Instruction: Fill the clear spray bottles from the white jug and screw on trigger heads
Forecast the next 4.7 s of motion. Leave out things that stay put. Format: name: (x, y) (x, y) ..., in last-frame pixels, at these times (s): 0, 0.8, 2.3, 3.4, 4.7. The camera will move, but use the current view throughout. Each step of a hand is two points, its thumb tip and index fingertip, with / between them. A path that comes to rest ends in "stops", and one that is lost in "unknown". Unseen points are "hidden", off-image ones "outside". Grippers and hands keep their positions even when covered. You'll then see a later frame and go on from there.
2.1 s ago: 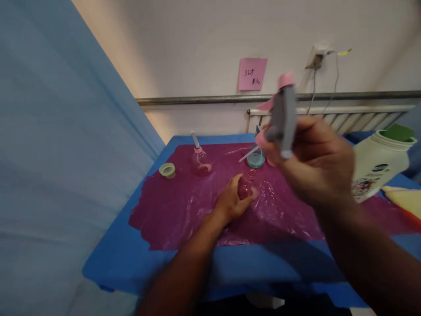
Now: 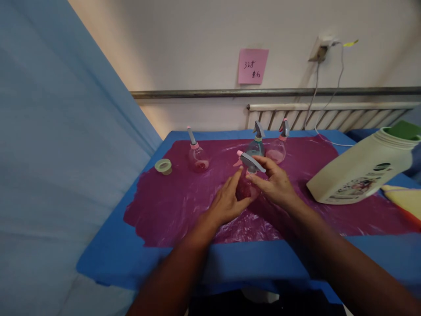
clear pink spray bottle: (248, 184) (249, 186) (248, 186) (230, 161) (220, 155)
pink and grey trigger head: (250, 162) (252, 162) (250, 162) (232, 134) (220, 131)
clear teal spray bottle: (255, 149) (255, 149) (255, 149) hidden (252, 164)
green and grey trigger head: (259, 131) (259, 131) (259, 131) (259, 131) (260, 139)
left hand: (251, 198)/(243, 169) (248, 200)/(245, 167) (247, 200)/(246, 168) (243, 189)/(244, 183) (244, 189)/(243, 176)
right hand: (246, 176)/(250, 158) (253, 176)/(252, 156) (250, 176)/(252, 154) (227, 146)/(232, 133) (254, 150)/(258, 142)

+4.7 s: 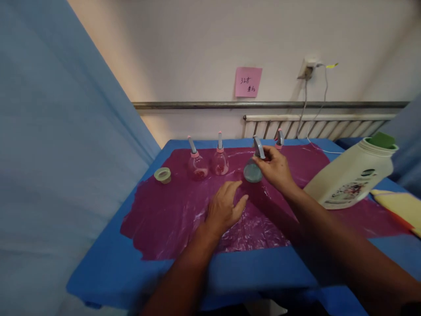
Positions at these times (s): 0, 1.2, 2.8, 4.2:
clear teal spray bottle: (253, 171) (247, 194) (247, 194) (254, 196)
green and grey trigger head: (259, 147) (251, 173) (260, 178) (172, 231)
left hand: (245, 196)/(243, 184) (256, 204)/(247, 181) (257, 204)/(249, 182) (258, 210)/(252, 184)
right hand: (253, 158)/(256, 150) (251, 185)/(261, 165) (251, 185)/(261, 164) (169, 219)/(169, 220)

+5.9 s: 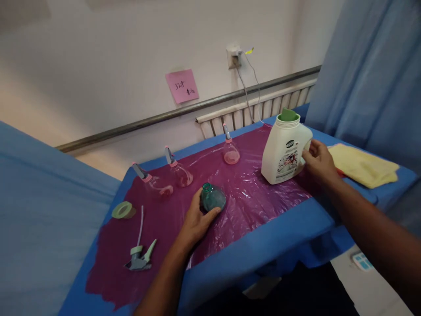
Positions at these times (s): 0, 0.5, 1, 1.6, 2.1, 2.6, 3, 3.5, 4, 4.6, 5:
clear teal spray bottle: (213, 198) (215, 198) (215, 199) (207, 201) (194, 194) (194, 196) (194, 196) (193, 197) stops
white jug with green spout: (285, 151) hidden hidden (263, 163) (258, 166) (256, 167) (255, 169) (252, 171) (250, 174) stops
left hand: (219, 207)/(205, 186) (221, 208)/(207, 187) (222, 210)/(207, 189) (215, 211)/(199, 190) (202, 205)/(185, 184) (199, 208)/(189, 183) (192, 208)/(189, 183) (186, 211)/(192, 184) (186, 211)/(192, 187) stops

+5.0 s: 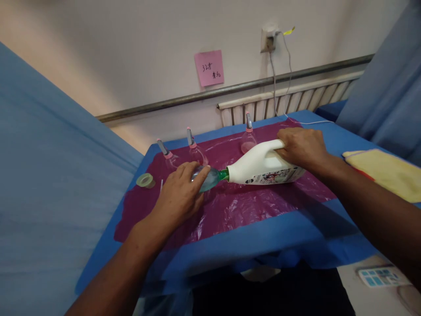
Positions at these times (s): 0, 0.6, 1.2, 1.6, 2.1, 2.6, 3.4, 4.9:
clear teal spray bottle: (209, 179) (209, 179) (209, 179) (209, 180) (209, 180) (210, 180) (212, 178) (213, 168)
left hand: (200, 188)/(209, 169) (200, 188)/(210, 169) (198, 190)/(210, 168) (198, 190)/(210, 168) (198, 189)/(210, 168) (197, 187)/(211, 167) (197, 183)/(214, 167) (197, 177)/(215, 159)

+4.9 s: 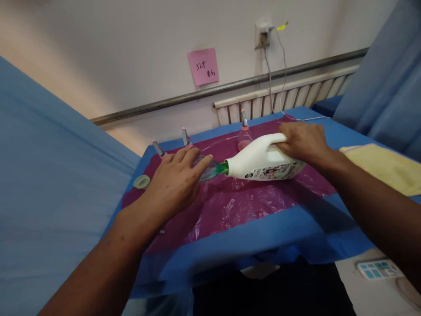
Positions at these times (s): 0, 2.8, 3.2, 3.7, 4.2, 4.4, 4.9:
clear teal spray bottle: (209, 169) (229, 177) (228, 177) (228, 179) (227, 180) stops
green and grey trigger head: hidden (210, 140) (234, 136) (227, 161) (229, 163) (227, 165) (222, 164)
white jug with green spout: (264, 160) (304, 146) stops
left hand: (193, 178)/(211, 159) (235, 187)/(224, 167) (233, 188)/(221, 167) (232, 189)/(223, 169) (233, 187)/(224, 166) stops
right hand: (273, 141)/(281, 138) (197, 151)/(197, 134) (217, 142)/(226, 132) (222, 166)/(221, 161) (226, 171)/(220, 162) (225, 170)/(223, 164) (218, 171)/(227, 164)

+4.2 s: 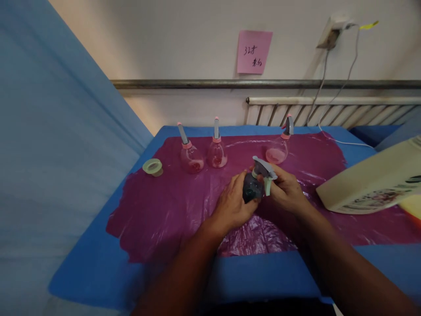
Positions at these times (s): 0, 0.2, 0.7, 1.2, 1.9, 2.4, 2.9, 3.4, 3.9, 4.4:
clear teal spray bottle: (253, 188) (250, 187) (250, 190) (252, 188) (252, 188) (251, 188) (252, 187) (251, 188) (249, 158) (236, 153)
green and grey trigger head: (264, 170) (260, 172) (253, 168) (252, 167) (252, 167) (252, 166) (252, 166) (252, 165) (253, 129) (241, 129)
left hand: (258, 198)/(251, 171) (257, 198)/(251, 172) (256, 198)/(255, 173) (254, 198)/(251, 170) (255, 197)/(254, 173) (255, 198)/(252, 172) (255, 198)/(254, 171) (254, 197)/(251, 171) (248, 194)/(247, 169) (248, 194)/(249, 172)
right hand: (258, 178)/(252, 166) (257, 177)/(255, 169) (248, 176)/(257, 170) (258, 174)/(260, 153) stops

